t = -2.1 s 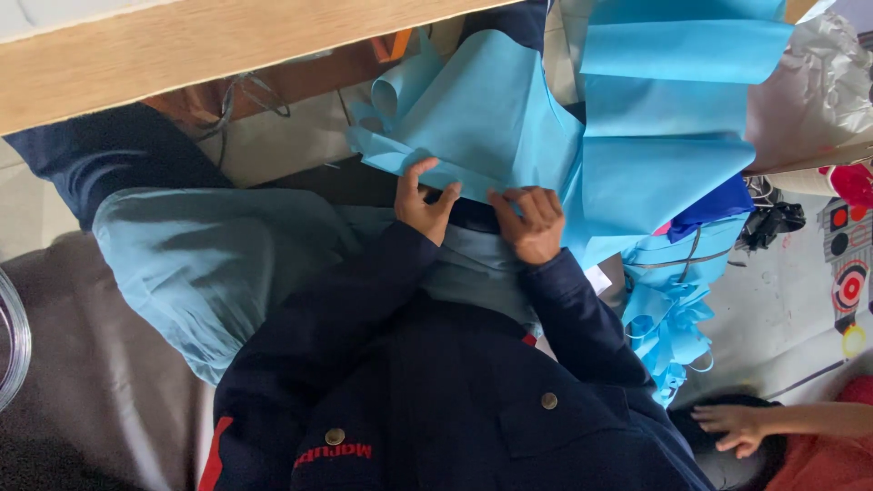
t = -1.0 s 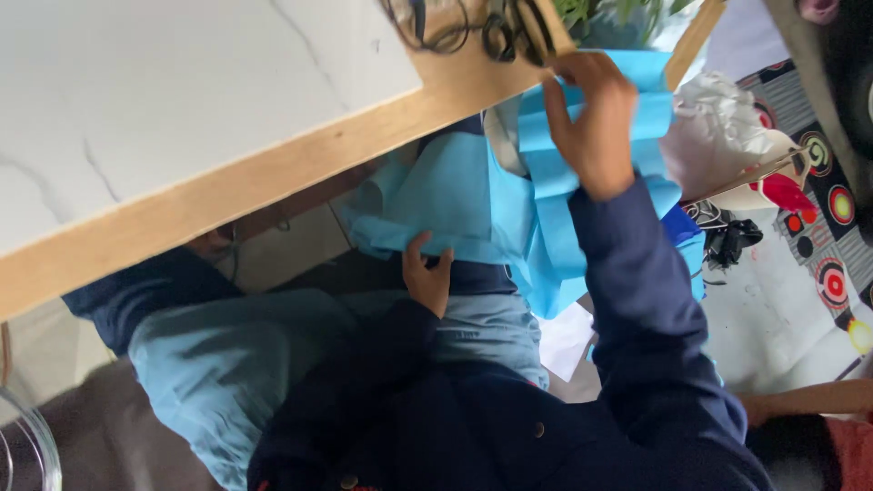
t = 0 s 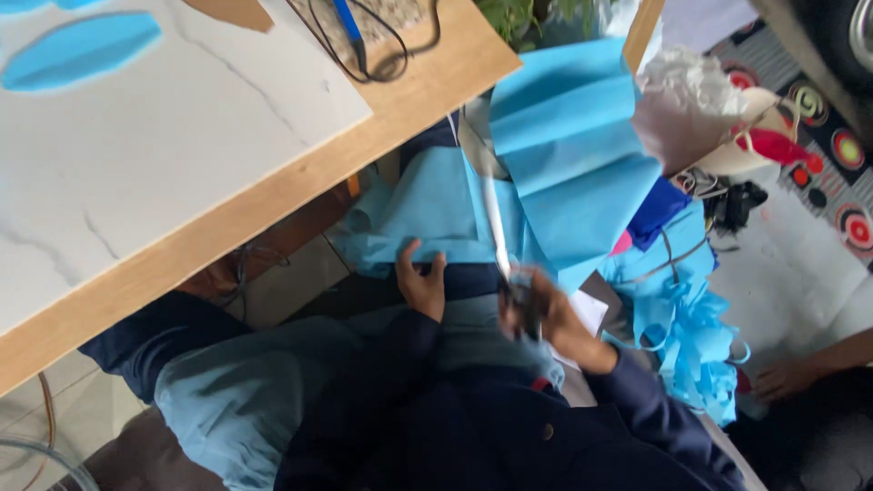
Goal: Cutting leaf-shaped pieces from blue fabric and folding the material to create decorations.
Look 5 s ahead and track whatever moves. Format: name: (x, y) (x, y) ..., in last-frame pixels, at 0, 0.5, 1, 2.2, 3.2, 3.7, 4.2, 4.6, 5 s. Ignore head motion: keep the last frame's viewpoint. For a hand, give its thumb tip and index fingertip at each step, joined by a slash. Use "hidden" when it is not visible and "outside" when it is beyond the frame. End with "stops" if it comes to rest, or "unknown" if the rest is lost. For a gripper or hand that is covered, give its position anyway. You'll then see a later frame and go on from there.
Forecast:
black-handled scissors: (507, 273) (506, 328) (475, 299) (474, 297) (474, 299) (472, 297) (469, 304) (486, 314) (493, 294)
left hand: (440, 254)/(414, 243) (441, 252)/(418, 240) (448, 259)/(421, 248) (451, 259)/(425, 249) (450, 259)/(425, 249) (448, 260)/(423, 250) (442, 264)/(418, 252) (421, 257)/(398, 241) (412, 255)/(389, 238)
right hand: (528, 323)/(507, 265) (524, 338)/(494, 333) (476, 314)/(464, 301) (471, 313)/(465, 295) (470, 315)/(466, 294) (465, 322)/(464, 299) (463, 325)/(460, 302) (502, 321)/(479, 322) (517, 305)/(501, 317)

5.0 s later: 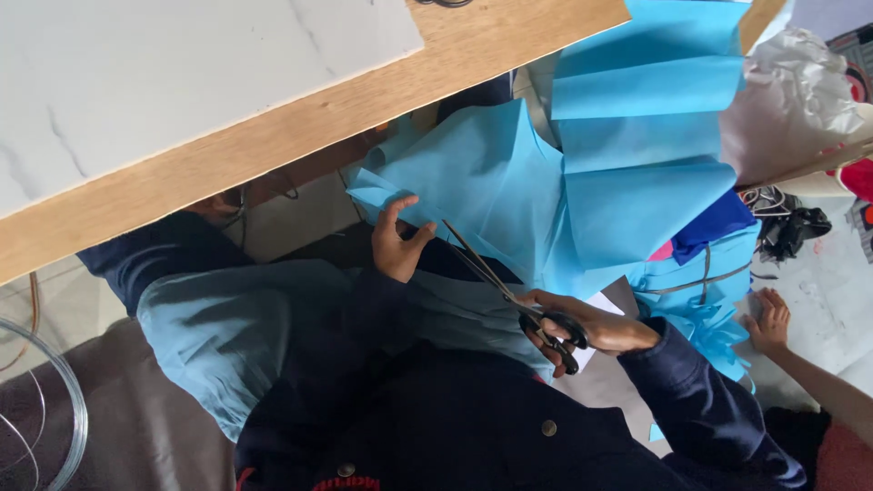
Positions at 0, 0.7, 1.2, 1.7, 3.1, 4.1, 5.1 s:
black-handled scissors: (517, 304) (487, 272) (489, 265) (482, 266) (486, 277) (487, 282) (611, 241)
large light blue fabric sheet: (559, 177) (550, 171) (544, 172) (543, 175) (537, 178) (536, 178) (548, 193)
left hand: (432, 221)/(411, 197) (434, 225)/(412, 199) (432, 220)/(401, 183) (433, 227)/(406, 188) (439, 231)/(407, 184) (441, 240)/(400, 180) (442, 241)/(397, 172)
right hand: (542, 321)/(517, 322) (501, 284)/(478, 282) (500, 293)/(483, 273) (496, 294)/(475, 272) (491, 311)/(475, 271) (488, 315)/(475, 273) (610, 294)/(599, 249)

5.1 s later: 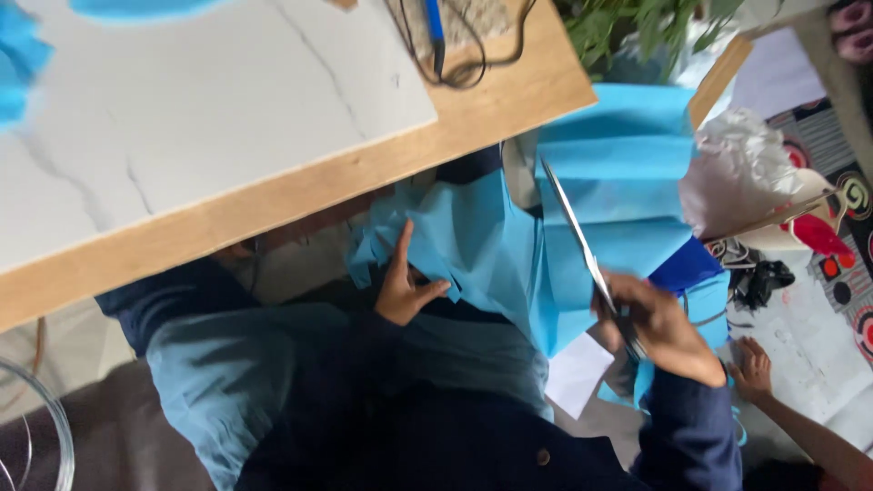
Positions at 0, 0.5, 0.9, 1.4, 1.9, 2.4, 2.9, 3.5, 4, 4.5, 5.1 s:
black-handled scissors: (597, 277) (526, 41) (506, 44) (514, 46) stops
left hand: (446, 282)/(406, 221) (451, 284)/(407, 225) (447, 280)/(402, 223) (442, 278)/(399, 225) (439, 275)/(398, 227) (391, 256)/(365, 244) (386, 252)/(358, 255) (391, 255)/(378, 239) (405, 261)/(378, 238) (402, 262)/(381, 243) (422, 266)/(382, 232)
right hand: (600, 324)/(588, 284) (528, 93)/(537, 59) (509, 82)/(516, 52) (475, 271)/(478, 283) (454, 289)/(454, 291) (449, 293)/(447, 298) (445, 297)/(444, 299) (443, 295)/(442, 298) (442, 293)/(442, 297) (440, 294)/(441, 298) (461, 288)/(460, 285)

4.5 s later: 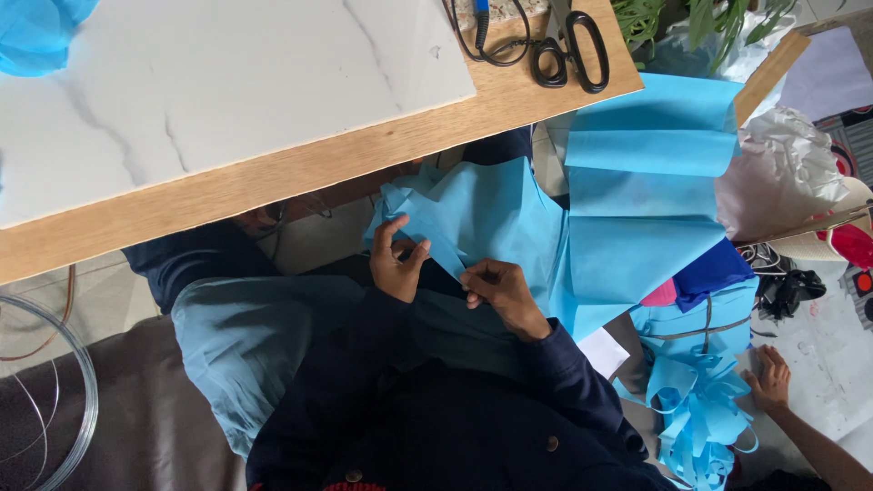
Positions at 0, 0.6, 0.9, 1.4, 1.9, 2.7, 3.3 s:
black-handled scissors: (561, 26) (561, 26) (561, 26) (610, 28) (539, 340) (491, 301) (497, 306)
left hand: (424, 241)/(404, 220) (444, 246)/(407, 209) (445, 245)/(407, 209) (435, 243)/(404, 207) (436, 234)/(411, 198) (455, 251)/(426, 204) (459, 253)/(433, 201)
right hand: (461, 276)/(461, 279) (482, 271)/(482, 268) (576, 84)/(593, 66) (590, 104)/(618, 53) (545, 359)/(528, 344) (485, 327)/(481, 298) (492, 334)/(488, 295)

